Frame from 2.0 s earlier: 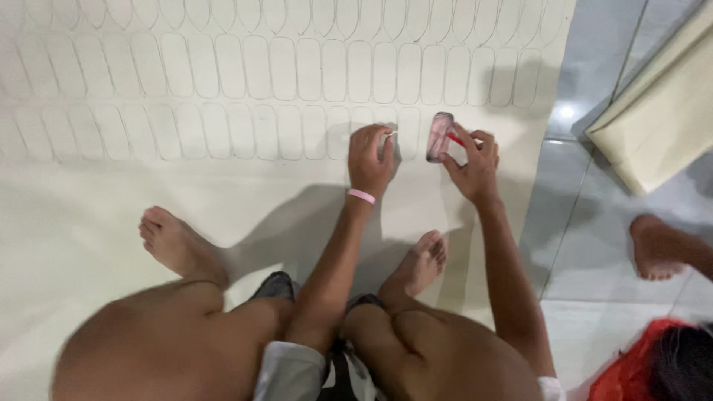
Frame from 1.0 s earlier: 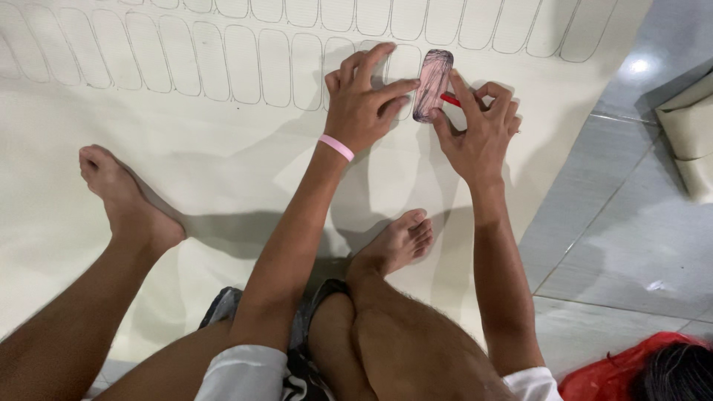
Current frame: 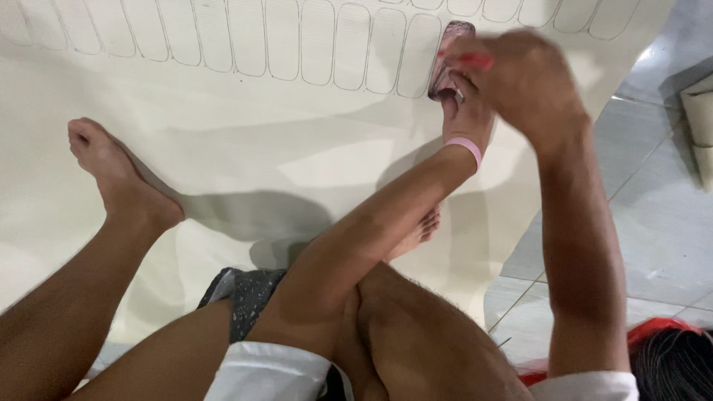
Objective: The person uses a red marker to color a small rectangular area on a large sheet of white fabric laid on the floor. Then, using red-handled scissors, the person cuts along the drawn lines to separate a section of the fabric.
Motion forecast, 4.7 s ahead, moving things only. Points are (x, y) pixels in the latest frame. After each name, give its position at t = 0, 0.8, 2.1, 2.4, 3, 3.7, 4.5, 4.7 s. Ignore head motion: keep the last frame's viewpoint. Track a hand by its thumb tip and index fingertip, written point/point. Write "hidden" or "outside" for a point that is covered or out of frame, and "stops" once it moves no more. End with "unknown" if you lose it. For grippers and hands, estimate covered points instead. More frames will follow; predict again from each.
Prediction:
pink rounded rectangular template: (449, 60) (452, 62) (480, 55) (479, 60) (482, 57) (479, 70) (508, 78) (508, 76)
red marker pen: (471, 60) (470, 127) (583, 80) (478, 82) (529, 101) (531, 123) (575, 136) (594, 116)
left hand: (443, 83)/(461, 67) (439, 86)/(458, 14) (477, 82)/(491, 60) (461, 85)/(480, 53) (475, 84)/(484, 59) (469, 99)/(489, 61) (495, 103)/(513, 66) (489, 98)/(508, 70)
right hand: (473, 69)/(461, 66) (475, 121)/(458, 112) (590, 68)/(567, 60) (490, 109)/(484, 107) (536, 95)/(515, 82) (534, 118)/(524, 110) (580, 126)/(568, 115) (596, 111)/(582, 100)

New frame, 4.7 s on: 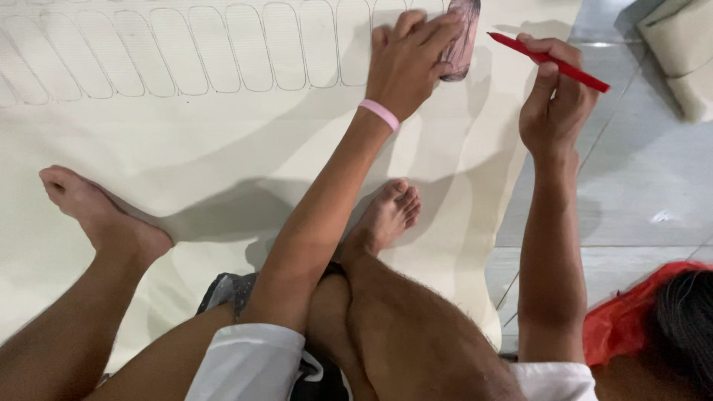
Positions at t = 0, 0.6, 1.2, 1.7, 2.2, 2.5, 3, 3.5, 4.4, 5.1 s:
pink rounded rectangular template: (459, 39) (459, 38) (459, 39) (462, 32) (462, 31) (460, 40) (490, 38) (489, 37) (493, 35) (481, 38)
red marker pen: (549, 62) (549, 66) (550, 58) (463, 58) (494, 89) (474, 108) (548, 94) (552, 92) (584, 51) (525, 27)
left hand: (447, 66)/(457, 33) (450, 70)/(458, 22) (449, 69)/(454, 26) (451, 61)/(463, 30) (453, 59)/(467, 23) (432, 60)/(450, 38) (478, 68)/(496, 15) (479, 71)/(492, 23) (481, 53)/(499, 14) (479, 70)/(492, 33)
right hand: (549, 57)/(535, 49) (550, 58)/(534, 50) (549, 50)/(535, 43) (473, 77)/(454, 73) (502, 83)/(485, 63) (478, 104)/(468, 96) (544, 86)/(536, 77) (553, 82)/(541, 76) (585, 49)/(566, 36) (514, 47)/(512, 54)

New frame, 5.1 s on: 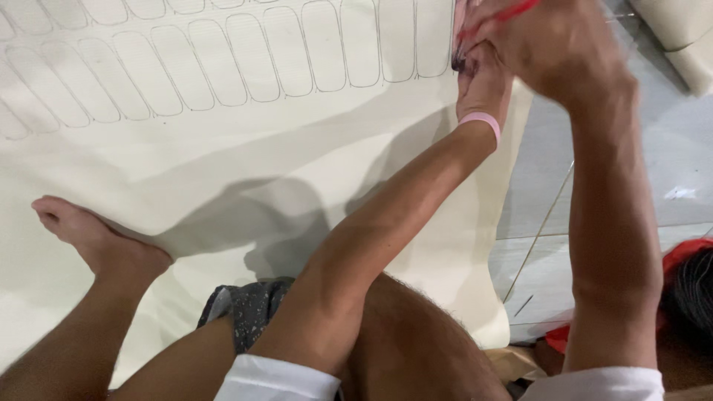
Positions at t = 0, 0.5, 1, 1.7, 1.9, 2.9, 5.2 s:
pink rounded rectangular template: (460, 28) (465, 17) (463, 20) (466, 25) (464, 25) (495, 31) hidden
red marker pen: (501, 16) (492, 18) (504, 45) (521, 85) (485, 92) (554, 87) (599, 29)
left hand: (460, 62)/(473, 21) (459, 56)/(469, 34) (471, 49)/(488, 23) (442, 41)/(454, 18) (445, 46)/(449, 26) (491, 55)/outside (497, 43)/(506, 24)
right hand: (492, 38)/(491, 45) (502, 44)/(512, 51) outside (515, 79)/(498, 78) (486, 86)/(479, 86) (555, 81)/(545, 84) (572, 33)/(569, 35)

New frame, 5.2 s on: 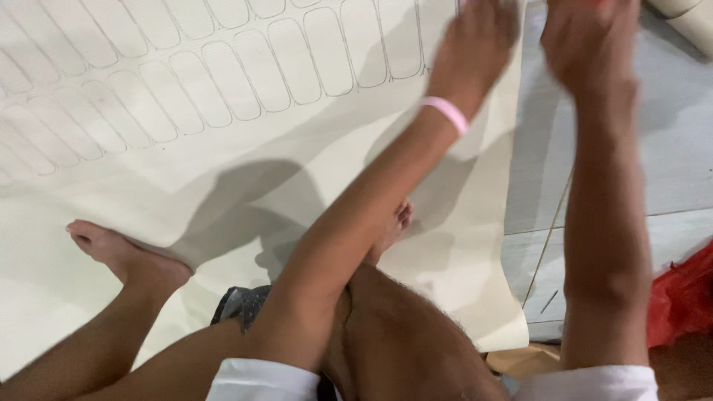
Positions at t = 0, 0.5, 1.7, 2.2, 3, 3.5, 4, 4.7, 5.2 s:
pink rounded rectangular template: hidden (483, 29) (159, 252) stops
red marker pen: (594, 2) (519, 76) (400, 137) (399, 165) (237, 152) (138, 112) (213, 93) (321, 49) outside
left hand: (481, 31)/(488, 10) (455, 24)/outside (106, 190)/(84, 174) outside (49, 119)/(25, 82) (95, 143)/(65, 111) (136, 161)/(116, 139) (141, 168)/(134, 152) (142, 171)/(137, 157)
right hand: (563, 10)/(560, 13) (527, 61)/(505, 69) (397, 145)/(396, 136) (397, 136)/(398, 134) (237, 144)/(224, 137) (143, 100)/(98, 66) (223, 80)/(190, 38) (320, 37)/outside outside

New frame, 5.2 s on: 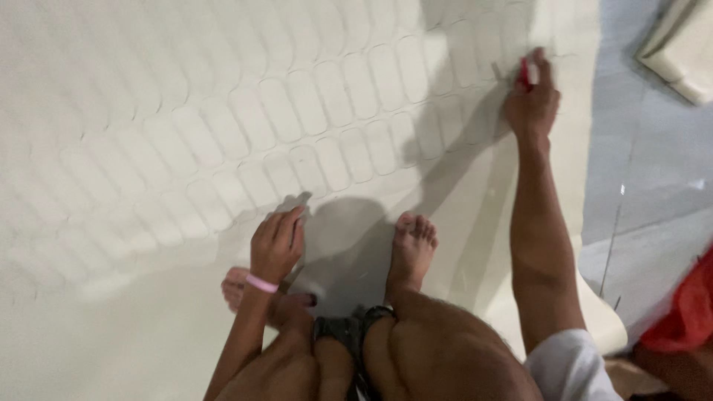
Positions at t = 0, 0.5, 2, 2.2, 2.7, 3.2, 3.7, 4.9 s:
red marker pen: (524, 76) hidden (435, 169) (437, 173) (407, 163) (347, 136) (349, 137) (401, 176)
left hand: (299, 220)/(301, 207) (119, 274)/(83, 272) (258, 222)/(255, 201) (269, 214)/(263, 195) (305, 206)/(306, 180) (307, 207)/(307, 180) (307, 207)/(306, 181) (336, 280)/(343, 271)

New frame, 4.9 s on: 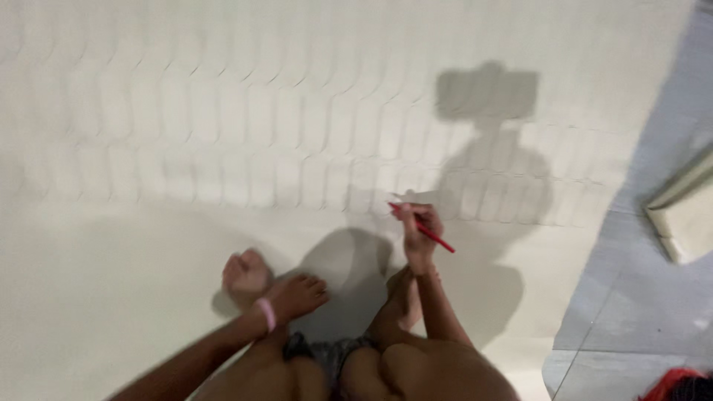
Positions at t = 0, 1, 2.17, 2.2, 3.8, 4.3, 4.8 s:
red marker pen: (422, 227) (406, 27) hidden hidden hidden hidden hidden
left hand: (312, 300)/(322, 295) (291, 216)/(291, 212) (294, 247)/(293, 242) (297, 246)/(296, 242) (493, 250)/(481, 249) (501, 225)/(470, 228) outside
right hand: (405, 204)/(404, 207) (375, 22)/(351, 19) outside outside unknown

